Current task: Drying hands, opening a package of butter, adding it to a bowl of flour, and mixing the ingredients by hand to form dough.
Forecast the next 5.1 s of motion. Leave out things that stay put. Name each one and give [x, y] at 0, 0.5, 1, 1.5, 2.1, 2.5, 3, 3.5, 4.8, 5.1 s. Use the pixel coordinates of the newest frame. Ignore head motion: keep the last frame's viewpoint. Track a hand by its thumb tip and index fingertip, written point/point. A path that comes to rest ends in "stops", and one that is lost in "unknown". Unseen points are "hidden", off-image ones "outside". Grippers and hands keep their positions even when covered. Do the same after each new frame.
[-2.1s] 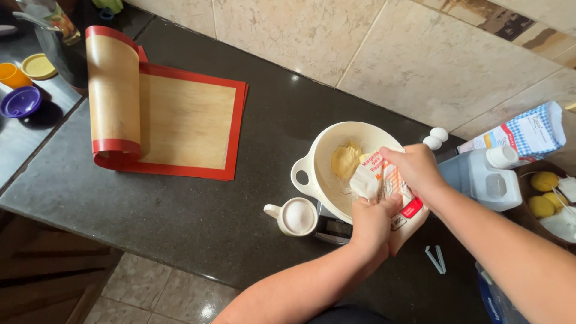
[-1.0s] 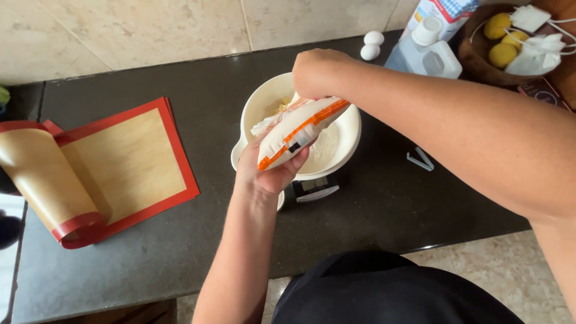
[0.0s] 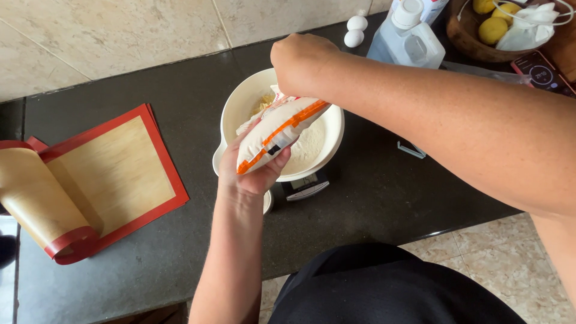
white and orange margarine packet: [277, 132] [277, 131] [292, 119] [342, 146] [347, 179] [322, 120] [293, 111] [296, 123] [317, 169] [325, 164]
left hand: [258, 122]/[264, 116] [256, 120]/[266, 115] [283, 133]/[280, 122] [320, 184]/[304, 140] [316, 179]/[307, 160] [305, 193]/[281, 124] [304, 148]/[291, 124] [329, 161]/[299, 129] [316, 168]/[314, 152] [309, 158]/[312, 162]
right hand: [296, 79]/[294, 82] [294, 77]/[294, 80] [317, 91]/[326, 70] [344, 147]/[343, 127] [351, 167]/[341, 173] [329, 124]/[332, 78] [307, 162]/[294, 132] [330, 142]/[314, 139] [315, 152]/[311, 137] [299, 130]/[296, 131]

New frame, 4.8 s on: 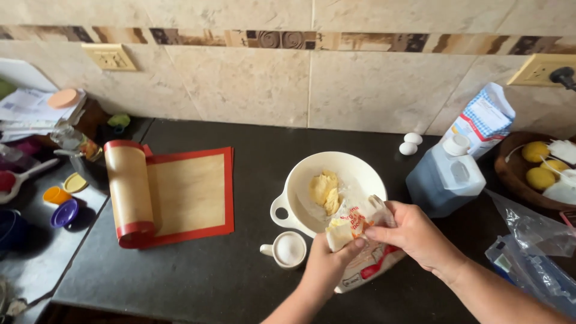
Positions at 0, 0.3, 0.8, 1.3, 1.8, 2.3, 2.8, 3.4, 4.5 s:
white and orange margarine packet: [364, 245] [371, 244] [364, 224] [371, 223] [375, 216] [374, 219] [381, 231] [358, 263] [227, 226]
left hand: [366, 243]/[366, 230] [357, 235]/[359, 238] [349, 219]/[351, 213] [355, 214]/[357, 206] [353, 214]/[357, 208] [352, 214]/[350, 204] [363, 229]/[361, 215] [337, 276]/[347, 267] [214, 226]/[209, 206]
right hand: [366, 230]/[364, 218] [356, 209]/[353, 209] [340, 187]/[359, 190] [344, 204]/[342, 201] [339, 185]/[345, 188] [339, 200]/[340, 198] [328, 188]/[342, 189] [323, 186]/[324, 173] [367, 201]/[377, 182]

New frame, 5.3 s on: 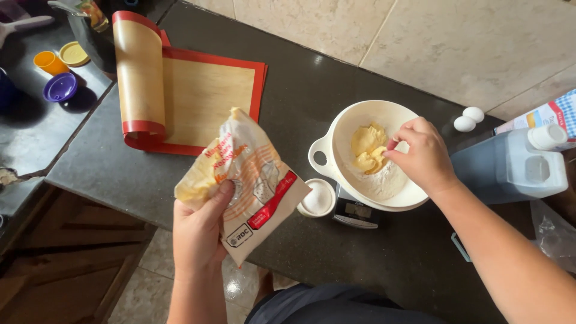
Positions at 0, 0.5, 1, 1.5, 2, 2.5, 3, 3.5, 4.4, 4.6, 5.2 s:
white and orange margarine packet: [245, 184] [261, 190] [257, 194] [367, 234] [369, 241] [215, 198] outside [43, 136] [61, 158] [66, 164] [66, 164]
white mixing bowl with handle: [382, 155] [382, 155] [382, 155] [382, 155] [382, 155] [382, 155] [382, 155] [382, 155] [382, 155] [382, 155] [471, 226]
margarine and flour mixture: [369, 149] [369, 149] [369, 149] [369, 149] [369, 149] [369, 149] [369, 149] [369, 149] [369, 149] [369, 149] [447, 206]
left hand: [231, 183]/[226, 158] [250, 186]/[253, 167] [249, 191]/[253, 176] [336, 242]/[329, 249] [341, 250]/[339, 246] [214, 196]/[201, 217] outside [29, 152]/[35, 137] [378, 202]/[376, 202] [387, 185]/[366, 189] [436, 268]/[421, 230]
right hand: [387, 155]/[392, 149] [392, 149]/[387, 149] [413, 150]/[393, 145] [400, 162]/[401, 130] [395, 162]/[396, 142] [403, 160]/[400, 147] unknown

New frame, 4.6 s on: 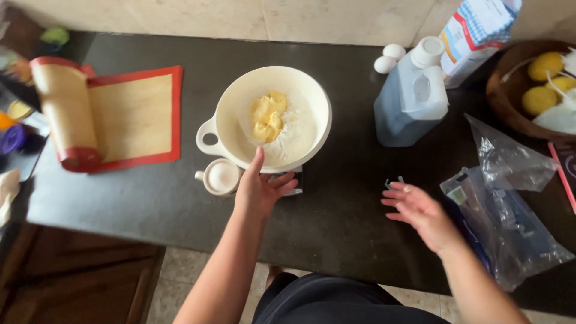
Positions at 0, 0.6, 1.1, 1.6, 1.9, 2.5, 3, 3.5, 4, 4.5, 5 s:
white mixing bowl with handle: [273, 119] [364, 167] [370, 189] [365, 183] [350, 182] [335, 176] [330, 176] [312, 167] [315, 169] [311, 170] [309, 166]
margarine and flour mixture: [268, 117] [356, 154] [368, 178] [368, 178] [342, 194] [335, 192] [338, 199] [329, 185] [332, 173] [325, 170] [329, 173]
left hand: [258, 147]/[265, 157] [332, 216]/[326, 183] [290, 186]/[302, 192] [310, 149]/[312, 149] [296, 151]/[303, 153] [281, 151]/[287, 154] [276, 146]/[283, 148] [262, 141]/[255, 134] [276, 154]/[264, 143] [267, 164]/[263, 154] [234, 195]/[201, 139]
right hand: [401, 203]/[396, 183] [448, 171]/[445, 150] [391, 147]/[389, 137] [369, 138]/[375, 149] [332, 176]/[335, 174] [307, 161]/[316, 162] [334, 202]/[319, 187] [314, 172]/[312, 160] [298, 199]/[309, 182] [306, 174]/[307, 174] [321, 192]/[305, 169]

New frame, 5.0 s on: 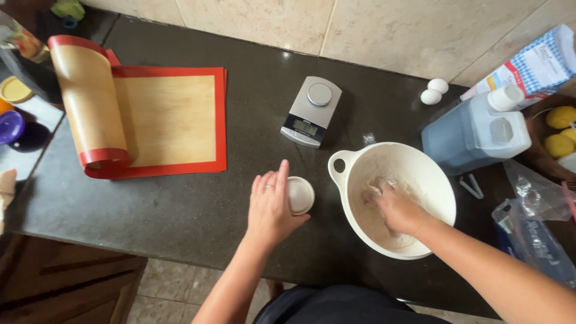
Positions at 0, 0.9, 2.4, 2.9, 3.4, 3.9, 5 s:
white mixing bowl with handle: [399, 200] [399, 200] [332, 202] [333, 203] stops
white mug of sugar: [296, 195] [259, 139] stops
margarine and flour mixture: [389, 202] [370, 194] [332, 203] [343, 214] [344, 199] [337, 203] [340, 195]
left hand: [305, 222]/[283, 161] [347, 160]/[338, 125] [297, 167]/[293, 161] [297, 166]/[296, 161] stops
right hand: [385, 221]/[370, 198] [361, 219]/[356, 175] [333, 204]/[335, 182] [312, 196]/[315, 200] [320, 224]/[316, 196] [352, 238]/[347, 216] [314, 229]/[316, 209]

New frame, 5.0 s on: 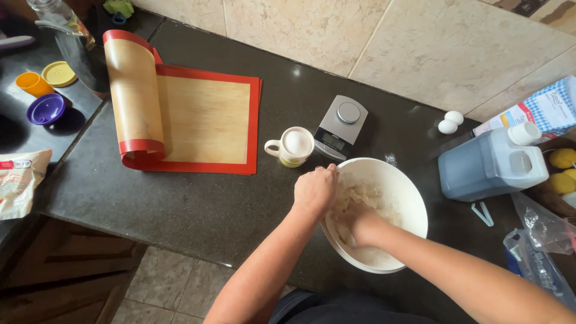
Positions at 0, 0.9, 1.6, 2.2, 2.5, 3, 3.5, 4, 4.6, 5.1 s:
margarine and flour mixture: [363, 209] [366, 208] [370, 226] [366, 210] [362, 215] [360, 212] [362, 211] [358, 215] [362, 212] [363, 210]
right hand: [338, 239]/[339, 221] [348, 223]/[345, 212] [331, 208]/[334, 194] [356, 220]/[353, 219] [355, 217]/[357, 214] [367, 228]/[366, 204] [361, 250]/[359, 240] [377, 212]/[377, 210] [367, 250]/[374, 245] [351, 219]/[350, 216]

